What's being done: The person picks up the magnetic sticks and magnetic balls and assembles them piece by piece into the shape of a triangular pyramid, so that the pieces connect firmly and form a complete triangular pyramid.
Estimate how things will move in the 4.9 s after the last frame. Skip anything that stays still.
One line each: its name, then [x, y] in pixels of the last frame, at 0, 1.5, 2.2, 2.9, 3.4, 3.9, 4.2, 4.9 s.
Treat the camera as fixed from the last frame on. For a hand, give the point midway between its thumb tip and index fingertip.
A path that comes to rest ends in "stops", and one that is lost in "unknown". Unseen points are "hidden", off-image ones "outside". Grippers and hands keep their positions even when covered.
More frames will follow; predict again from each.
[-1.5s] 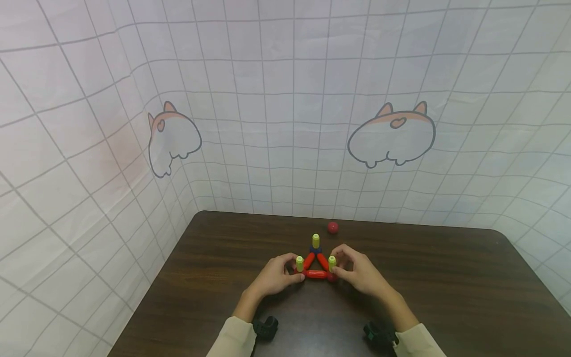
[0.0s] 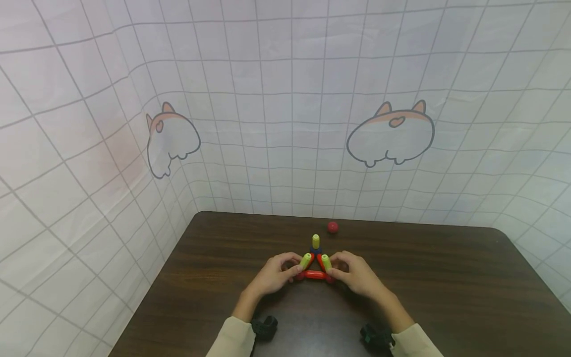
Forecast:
magnetic stick-and-ball triangular frame: [316, 265] [312, 267] [312, 273] [308, 273] [308, 273] [312, 273] stops
left hand: [303, 262] [295, 261] [296, 259] [293, 252] [294, 264] [296, 267] [297, 267] [300, 265]
right hand: [325, 265] [320, 274] [331, 255] [323, 266] [321, 269] [321, 270] stops

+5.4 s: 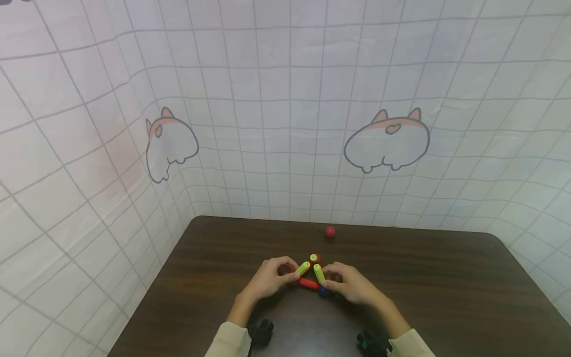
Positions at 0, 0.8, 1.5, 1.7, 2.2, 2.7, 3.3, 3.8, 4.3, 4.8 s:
red magnetic ball: [330, 232] [330, 232] [330, 232] [330, 232] [330, 232] [329, 233] [333, 238] [339, 241] [343, 246] [342, 247]
right hand: [318, 276] [321, 274] [344, 244] [340, 237] [330, 230] [325, 231] [328, 237] [333, 240] stops

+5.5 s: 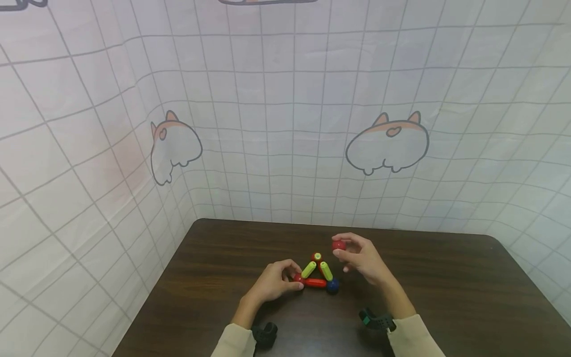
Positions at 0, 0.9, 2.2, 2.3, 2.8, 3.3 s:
red magnetic ball: [339, 246] [321, 256] stops
right hand: [331, 244] [314, 252] [314, 253] [314, 254] [317, 254] [330, 262]

